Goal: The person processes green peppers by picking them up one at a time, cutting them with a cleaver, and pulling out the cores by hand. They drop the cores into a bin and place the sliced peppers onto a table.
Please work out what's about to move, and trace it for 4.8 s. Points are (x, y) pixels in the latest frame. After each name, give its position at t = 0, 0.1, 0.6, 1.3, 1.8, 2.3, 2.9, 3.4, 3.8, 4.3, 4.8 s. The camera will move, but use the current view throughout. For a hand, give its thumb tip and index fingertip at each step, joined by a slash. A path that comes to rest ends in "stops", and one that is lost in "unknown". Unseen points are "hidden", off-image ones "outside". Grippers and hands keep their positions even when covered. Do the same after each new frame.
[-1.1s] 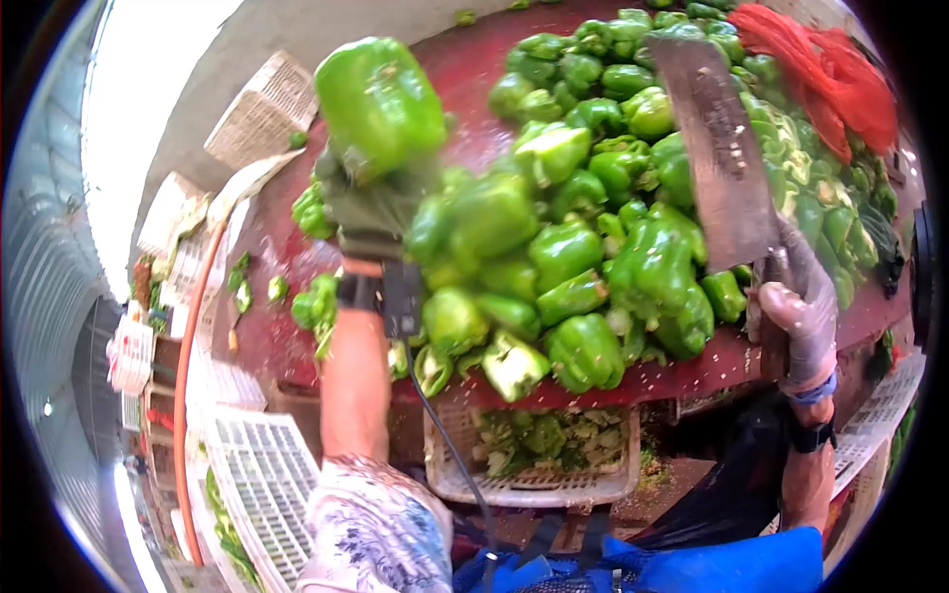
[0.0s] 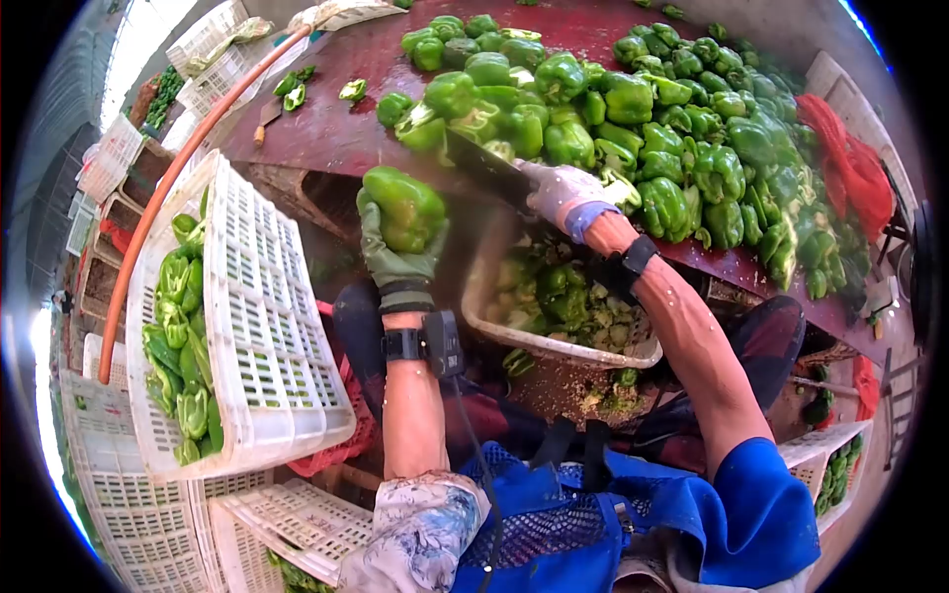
cleaver with wooden handle: (497, 173) (505, 163) (514, 149) (440, 169) (445, 169) (462, 154) (559, 98) (548, 130) (560, 136) stops
large green bell pepper: (403, 208) (412, 201) (440, 164) (428, 172) (432, 158) (440, 148) (443, 180) (435, 205) (429, 211) (409, 216) (463, 145)
green bell pepper half: hidden hidden hidden hidden hidden hidden (428, 152) (428, 152) (440, 158) (445, 129) (576, 115)
left hand: (367, 205)/(377, 189) (381, 198)/(389, 186) (442, 174)/(421, 171) (428, 193)/(424, 179) (423, 185)/(424, 173) (429, 168)/(433, 167) (435, 165)/(425, 168) (419, 212)/(422, 190) (438, 218)/(430, 193) (400, 218)/(399, 203) (446, 154)/(445, 152)
right hand: (535, 197)/(519, 163) (542, 186)/(526, 154) (550, 186)/(540, 139) (502, 203)/(460, 163) (488, 191)/(450, 158) (509, 185)/(472, 143) (580, 130)/(583, 93) (593, 155)/(587, 105) (466, 173)/(461, 164) (491, 138)/(491, 130) (632, 126)/(608, 124)

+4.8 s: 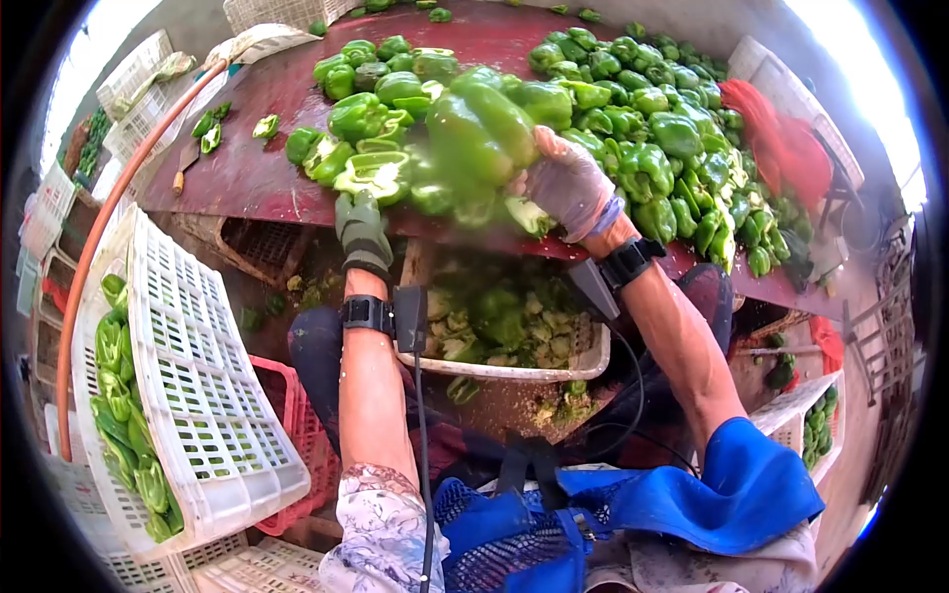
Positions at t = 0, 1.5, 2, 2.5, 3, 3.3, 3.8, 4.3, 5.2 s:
large green bell pepper: (374, 176) (379, 178) (379, 178) (356, 183) (339, 232) (390, 274) (474, 242) (464, 260) (475, 287)
green bell pepper half: (480, 136) (537, 328) hidden hidden hidden hidden hidden hidden hidden
left hand: (358, 188)/(357, 185) (487, 278)/(505, 276) (362, 111)/(365, 116) (347, 182)/(343, 179) (332, 232)/(363, 207) (399, 260)/(446, 234) (439, 246)/(441, 228) (480, 264)/(470, 238) (452, 268)/(470, 256)
right hand: (548, 137)/(522, 139) (524, 274)/(527, 242) (582, 223)/(574, 165) (545, 257)/(525, 219) (513, 274)/(490, 241) (514, 284)/(498, 260) (508, 275)/(513, 211) (503, 302)/(482, 264) (531, 262)/(535, 242)

